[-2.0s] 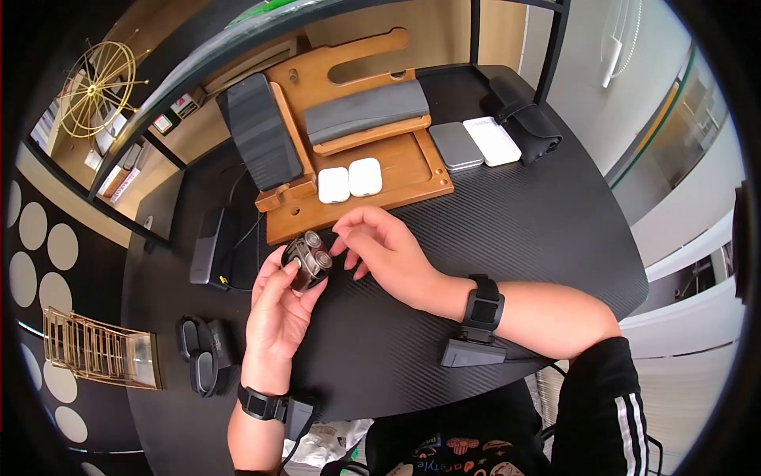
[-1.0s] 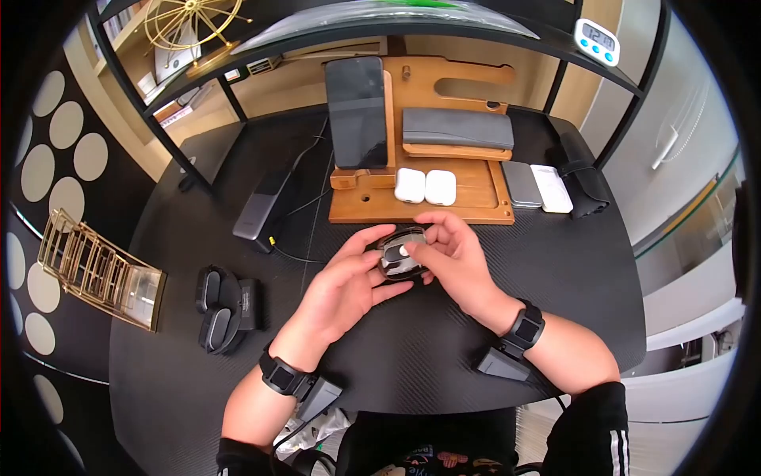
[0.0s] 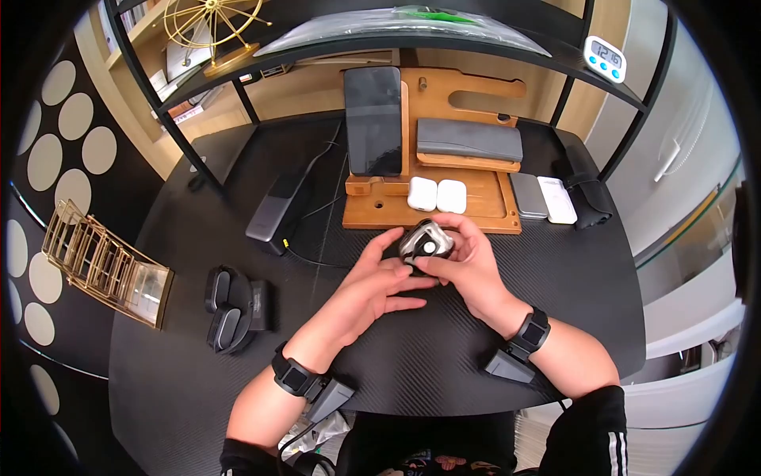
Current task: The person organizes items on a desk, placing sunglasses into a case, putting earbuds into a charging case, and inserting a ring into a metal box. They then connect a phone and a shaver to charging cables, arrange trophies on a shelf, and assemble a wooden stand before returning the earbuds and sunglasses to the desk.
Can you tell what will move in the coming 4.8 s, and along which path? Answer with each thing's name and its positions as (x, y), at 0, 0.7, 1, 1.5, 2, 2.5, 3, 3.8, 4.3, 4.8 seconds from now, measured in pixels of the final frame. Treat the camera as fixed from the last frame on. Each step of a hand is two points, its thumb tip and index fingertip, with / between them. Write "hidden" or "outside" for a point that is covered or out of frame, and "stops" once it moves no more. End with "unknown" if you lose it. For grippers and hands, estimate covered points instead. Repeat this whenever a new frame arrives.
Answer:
small black and silver electric shaver: (426, 244) (453, 235) (450, 232) (446, 235) (443, 236) (448, 239) (443, 242) (437, 249) (428, 250) (415, 272)
black charging cable with yellow tag: (289, 249) (289, 249) (289, 249) (288, 249) (411, 248) (411, 249) (408, 254) (401, 260) (326, 286) (326, 286)
dark gray power bank with display: (277, 212) (277, 212) (277, 212) (277, 212) (277, 212) (277, 212) (277, 212) (277, 212) (277, 212) (281, 193)
left hand: (398, 262)/(398, 231) (430, 310)/(446, 293) (362, 244)/(369, 228) (348, 283)/(349, 267) (420, 255)/(422, 271) (416, 257)/(415, 263) (414, 258)/(412, 273) (409, 261)/(409, 276) (348, 204)/(345, 182) (292, 226)/(284, 181)
right hand: (419, 263)/(430, 221) (455, 228)/(461, 211) (454, 225)/(460, 209) (455, 227)/(458, 210) (461, 224)/(453, 214) (464, 226)/(451, 215) (454, 231)/(446, 218) (440, 243)/(440, 222) (431, 238)/(430, 225) (414, 260)/(408, 245)

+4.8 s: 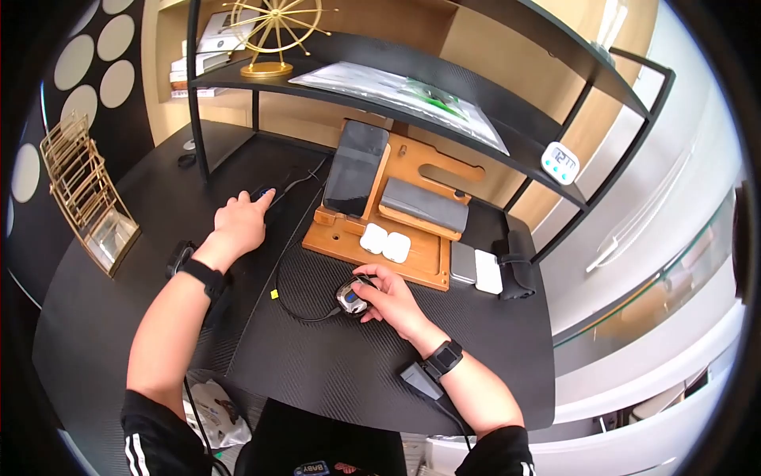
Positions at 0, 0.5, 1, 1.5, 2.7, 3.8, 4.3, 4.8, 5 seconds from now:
small black and silver electric shaver: (353, 296) (365, 284) (353, 291) (357, 289) (321, 273) (335, 243) stops
black charging cable with yellow tag: (278, 299) (278, 299) (278, 299) (278, 299) (246, 239) (262, 218) stops
dark gray power bank with display: (262, 200) (233, 192) (234, 193) (233, 206) stops
left hand: (262, 230)/(268, 191) (233, 211)/(239, 181) (238, 214)/(243, 179) (354, 310)/(351, 267) (301, 287)/(324, 257) (316, 251)/(325, 242) (281, 306)/(282, 282) (154, 287)/(144, 274) (182, 303)/(163, 257)
right hand: (354, 285)/(353, 274) (368, 274)/(367, 263) (354, 281)/(356, 268) (354, 285)/(350, 269) (351, 289)/(349, 276) (352, 293)/(347, 277) (351, 291)/(348, 279) stops

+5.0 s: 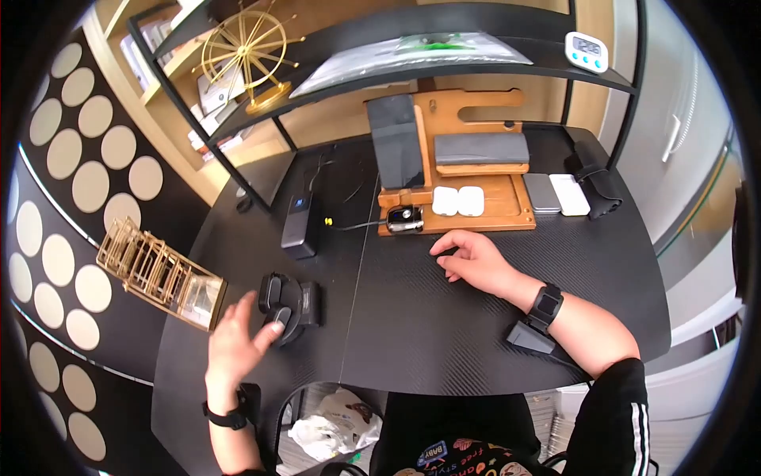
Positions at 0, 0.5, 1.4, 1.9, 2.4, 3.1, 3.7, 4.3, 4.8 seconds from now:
black folding neck fan: (287, 307) (290, 312) (283, 281) (451, 208) (458, 216) (460, 221) (455, 229) stops
left hand: (278, 329)/(249, 296) (296, 345)/(282, 314) (274, 276)/(278, 264) (468, 229)/(448, 217) (411, 204)/(400, 191) (416, 220)/(421, 195) (404, 219)/(423, 202) (385, 213)/(437, 224) (415, 213)/(427, 204)
right hand: (440, 262)/(435, 254) (442, 260)/(435, 257) (433, 272)/(422, 250) (431, 268)/(441, 217) (469, 242)/(458, 212) (497, 196)/(451, 222) (479, 223)/(444, 230) (491, 200)/(443, 226) (487, 206)/(458, 215)

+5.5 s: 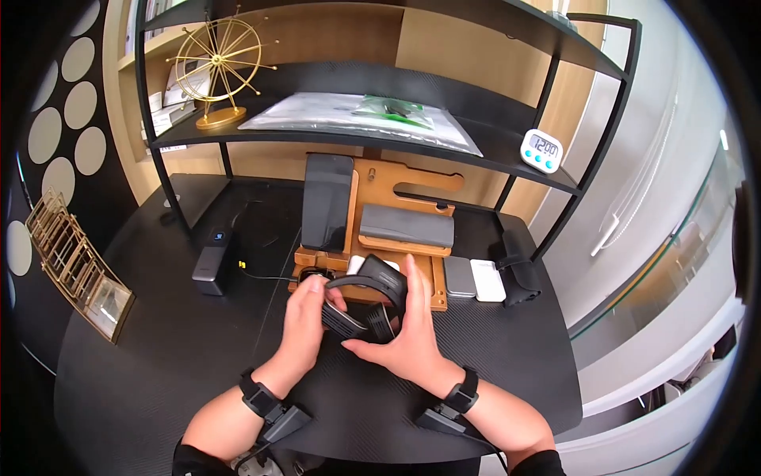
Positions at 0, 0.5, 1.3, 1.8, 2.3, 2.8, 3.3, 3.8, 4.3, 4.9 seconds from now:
dark gray power bank with display: (214, 262) (214, 262) (219, 252) (203, 244) stops
black folding neck fan: (365, 300) (376, 306) (364, 322) (359, 319) (378, 300) (506, 264) (476, 337) (486, 327) stops
left hand: (315, 278)/(335, 294) (315, 291)/(355, 303) (228, 276)/(218, 234) (206, 263)/(206, 229) (238, 271)/(233, 220) (399, 427)/(409, 407) (392, 379)/(402, 383) (390, 374)/(402, 375) outside/(469, 465) outside/(457, 443)
right hand: (353, 339)/(414, 257) (359, 344)/(400, 263) (355, 363)/(385, 282) (357, 357)/(380, 280) (371, 345)/(405, 263) (506, 294)/(531, 232) (480, 362)/(486, 304) (493, 350)/(507, 299) outside/(442, 447) outside

